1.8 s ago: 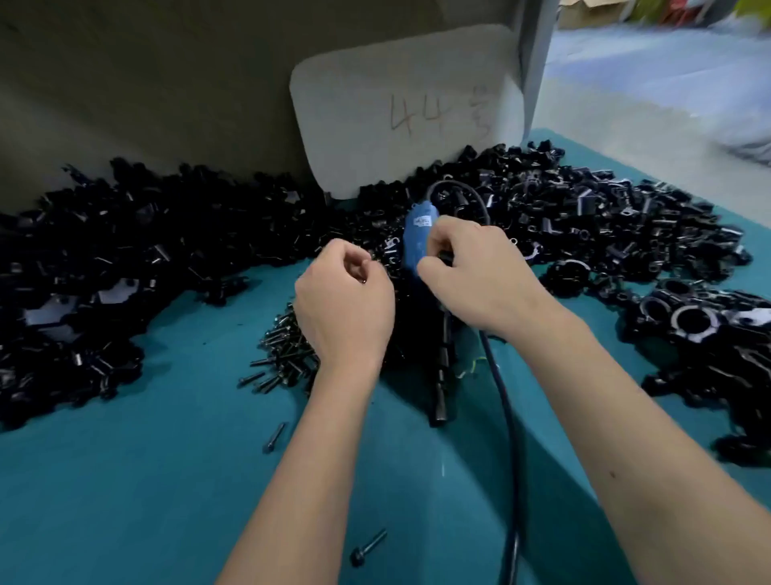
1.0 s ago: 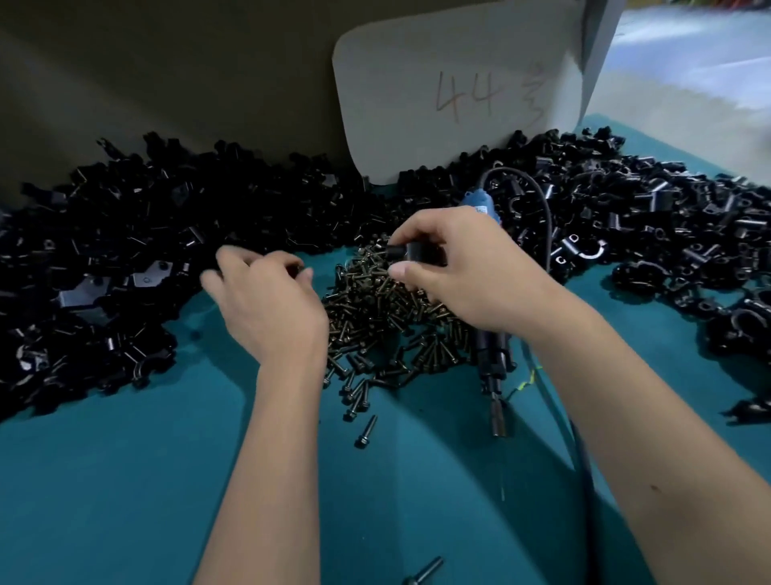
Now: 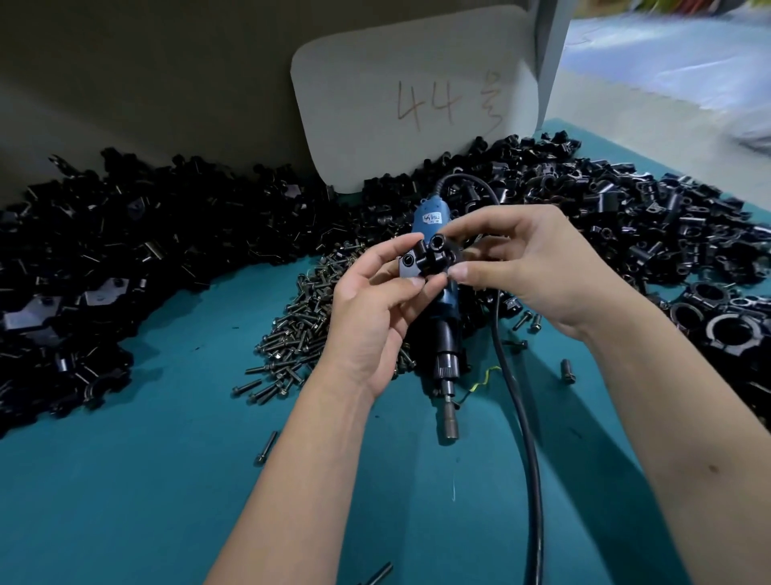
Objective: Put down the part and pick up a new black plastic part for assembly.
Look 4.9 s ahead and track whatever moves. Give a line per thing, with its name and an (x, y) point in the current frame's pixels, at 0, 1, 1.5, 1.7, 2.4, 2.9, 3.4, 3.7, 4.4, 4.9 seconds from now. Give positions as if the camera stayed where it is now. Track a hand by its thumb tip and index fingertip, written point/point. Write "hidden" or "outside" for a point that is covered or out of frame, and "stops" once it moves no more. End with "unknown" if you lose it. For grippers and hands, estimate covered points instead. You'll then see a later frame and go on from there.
black plastic bracket: (416, 263) (433, 269) (432, 272) (431, 273) (431, 275) (431, 274) (418, 267) (412, 264) (418, 269) (414, 272)
black plastic half clamp: (442, 251) (449, 255) (447, 261) (446, 260) (447, 262) (446, 261) (436, 254) (431, 254) (434, 259) (431, 262)
metal screw: hidden hidden (505, 257) (456, 239) (434, 246) (431, 244) (415, 236) (406, 242) stops
metal screw: hidden hidden hidden hidden hidden hidden (525, 320) (516, 320) (531, 303) (451, 251)
left hand: (422, 286)/(424, 243) (440, 258)/(433, 252) (441, 264)/(435, 259) (443, 265)/(440, 257) (440, 270)/(440, 260) (440, 270)/(435, 258) (420, 253)/(415, 251) (429, 266)/(410, 250) (438, 275)/(415, 257) (445, 281)/(433, 249)
right hand: (450, 279)/(443, 234) (513, 339)/(530, 323) (501, 249)/(508, 258) (458, 228)/(460, 242) (442, 246)/(449, 247) (440, 236)/(458, 256) (499, 297)/(523, 294) (505, 326)/(524, 314) (535, 290)/(536, 305) (443, 236)/(463, 250)

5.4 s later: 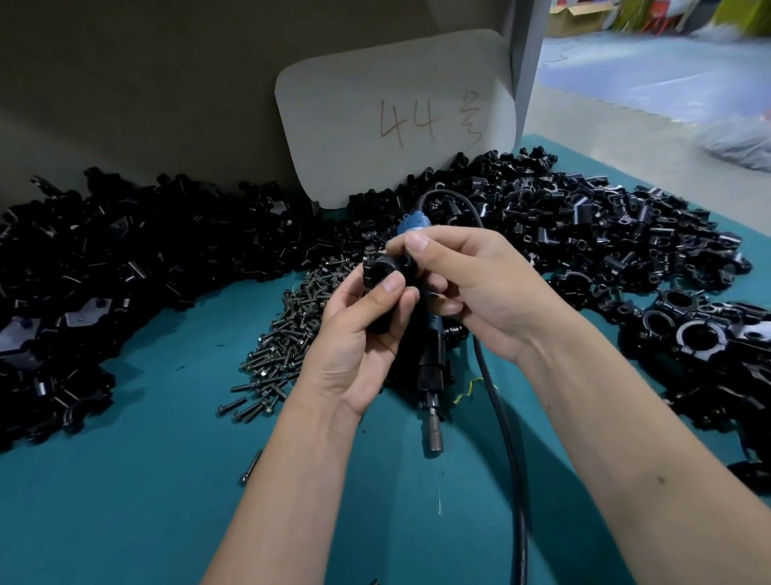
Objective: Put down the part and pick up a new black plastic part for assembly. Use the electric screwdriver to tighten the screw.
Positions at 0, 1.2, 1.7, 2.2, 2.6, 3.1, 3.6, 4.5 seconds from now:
blue electric screwdriver: (429, 328) (429, 328) (429, 328) (429, 328) (429, 328) (429, 328) (424, 318) (583, 175)
black plastic bracket: (379, 287) (375, 283) (375, 281) (372, 279) (370, 275) (377, 287) (338, 304) (387, 313)
black plastic half clamp: (398, 270) (394, 266) (392, 266) (388, 265) (387, 262) (391, 275) (345, 290) (399, 311)
left hand: (407, 280)/(402, 259) (401, 280)/(397, 256) (397, 279)/(390, 253) (394, 282)/(377, 253) (396, 281)/(382, 254) (395, 253)/(384, 256) (333, 267)/(343, 291) (402, 298)/(392, 311)
right hand: (406, 245)/(391, 256) (389, 244)/(407, 257) (391, 239)/(404, 256) (385, 242)/(401, 258) (387, 243)/(394, 253) (390, 236)/(398, 257) (395, 304)/(445, 278) (602, 87)/(600, 105)

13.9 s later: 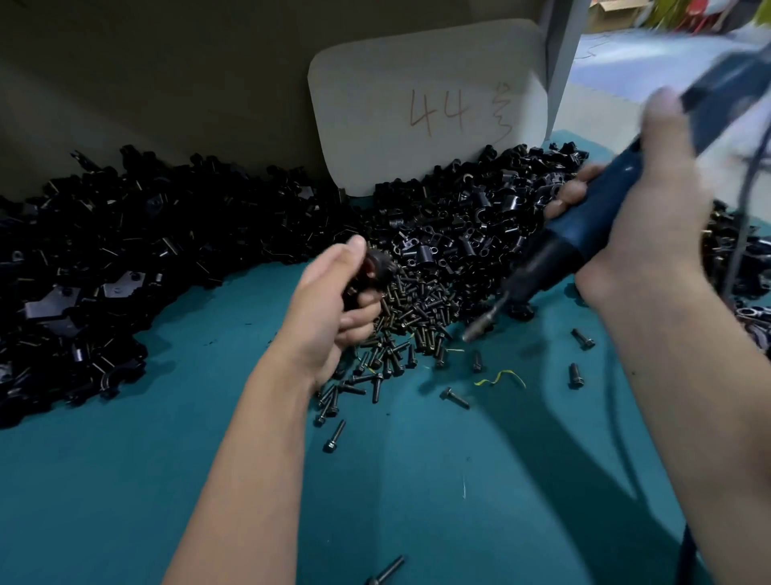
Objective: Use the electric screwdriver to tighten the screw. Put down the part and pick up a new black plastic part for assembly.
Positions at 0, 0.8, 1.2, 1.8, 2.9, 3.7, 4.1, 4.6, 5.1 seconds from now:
blue electric screwdriver: (605, 203) (432, 318) stops
black plastic bracket: (365, 276) (449, 250) (710, 291) hidden hidden hidden hidden hidden hidden
black plastic half clamp: (378, 267) (466, 244) (730, 281) hidden hidden hidden hidden hidden hidden
black plastic bracket: hidden hidden hidden hidden hidden (286, 250) (366, 265) (383, 254) (392, 249)
black plastic half clamp: hidden hidden hidden (591, 274) (341, 280) (338, 245) (406, 229) (447, 246) (440, 243)
left hand: (364, 240)/(376, 270) (455, 225)/(438, 250) (762, 290)/(717, 287) (554, 307)/(561, 279) (288, 270)/(273, 230) (294, 243)/(268, 237) (360, 253)/(366, 240) (367, 256)/(395, 240) (374, 257)/(407, 251)
right hand: (640, 98)/(598, 147) (486, 195)/(474, 228) (721, 242)/(716, 270) (617, 290)/(588, 289) (367, 274)/(328, 275) (310, 244)/(330, 244) (407, 206)/(401, 226) (447, 237)/(441, 237) (447, 234)/(426, 216)

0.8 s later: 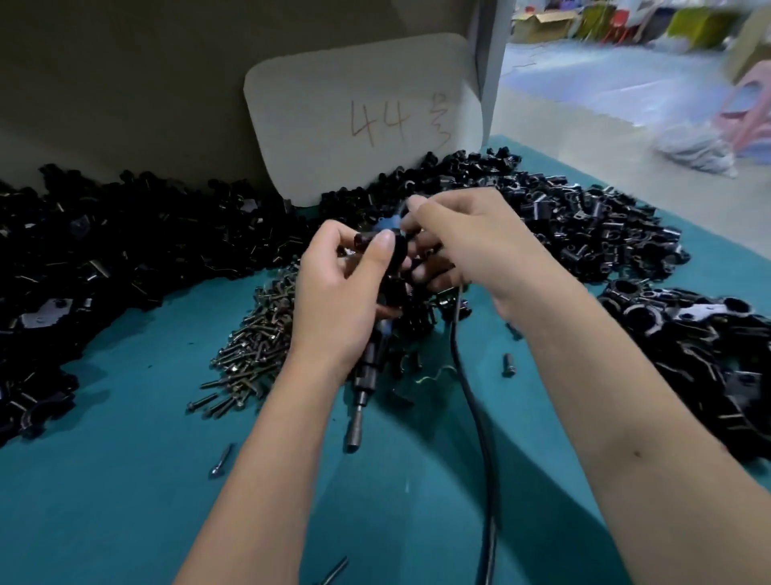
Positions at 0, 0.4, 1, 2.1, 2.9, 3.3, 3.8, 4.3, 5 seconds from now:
black plastic bracket: (381, 256) (612, 279) hidden hidden hidden hidden hidden hidden hidden
black plastic half clamp: (396, 250) (627, 269) hidden hidden hidden hidden hidden hidden hidden
black plastic bracket: hidden hidden hidden hidden (228, 265) (306, 275) (321, 263) (328, 258) (331, 280)
black plastic half clamp: hidden hidden (516, 270) (283, 292) (277, 257) (340, 238) (381, 252) (375, 249) (374, 248)
left hand: (383, 232)/(370, 257) (649, 275)/(615, 275) (487, 303)/(491, 277) (231, 285)/(214, 245) (236, 257)/(208, 253) (298, 264)/(304, 251) (305, 266)/(332, 249) (311, 267)/(343, 259) (321, 264)/(317, 276)
right hand: (412, 203)/(405, 233) (618, 234)/(616, 259) (540, 283)/(515, 284) (309, 284)/(270, 288) (248, 258)/(270, 257) (339, 216)/(336, 236) (380, 244)/(374, 244) (379, 240)/(359, 224) (374, 249)/(365, 223)

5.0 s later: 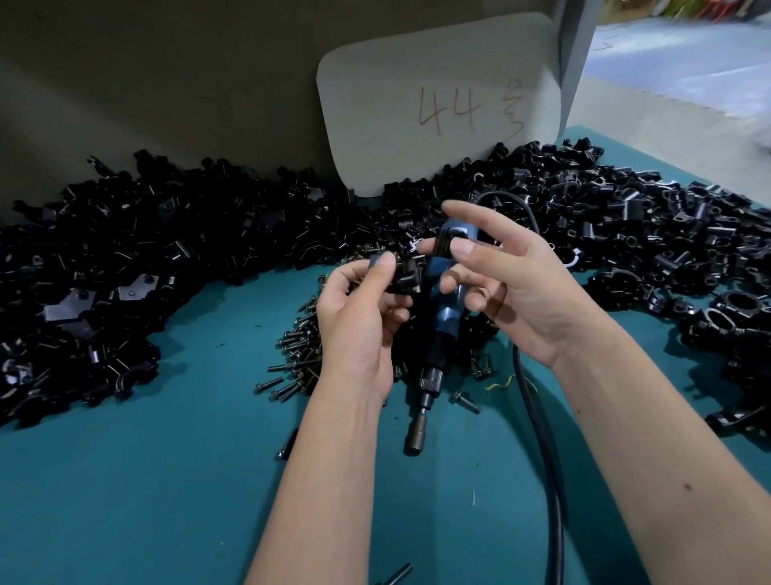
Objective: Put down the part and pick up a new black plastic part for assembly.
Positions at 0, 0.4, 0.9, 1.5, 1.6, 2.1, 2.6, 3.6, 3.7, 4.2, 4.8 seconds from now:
black plastic bracket: (400, 274) (413, 268) (415, 267) (421, 278) (422, 276) (429, 275) (436, 274) (360, 274) (349, 275) (328, 279) (349, 282)
black plastic half clamp: (449, 244) (488, 237) (448, 250) (440, 250) (441, 257) (445, 255) (448, 265) (377, 258) (366, 257) (344, 260) (366, 264)
metal screw: (398, 575) (398, 575) (398, 575) (398, 575) (398, 575) (398, 575) (398, 575) (398, 575) (398, 575) (377, 566) (392, 534)
left hand: (391, 257)/(386, 270) (384, 261)/(403, 258) (447, 285)/(421, 251) (409, 261)/(431, 255) (417, 250)/(433, 251) (441, 268)/(435, 246) (442, 273)/(435, 255) (367, 256)/(361, 260) (356, 256)/(349, 260) (332, 258)/(326, 265) (356, 260)/(348, 266)
right hand: (451, 245)/(441, 216) (508, 204)/(458, 244) (462, 226)/(433, 245) (438, 267)/(424, 243) (441, 262)/(441, 239) (451, 271)/(442, 240) (462, 271)/(452, 247) (452, 406)/(444, 412) (404, 429)/(383, 463) (370, 562)/(380, 555) (393, 515)/(400, 510)

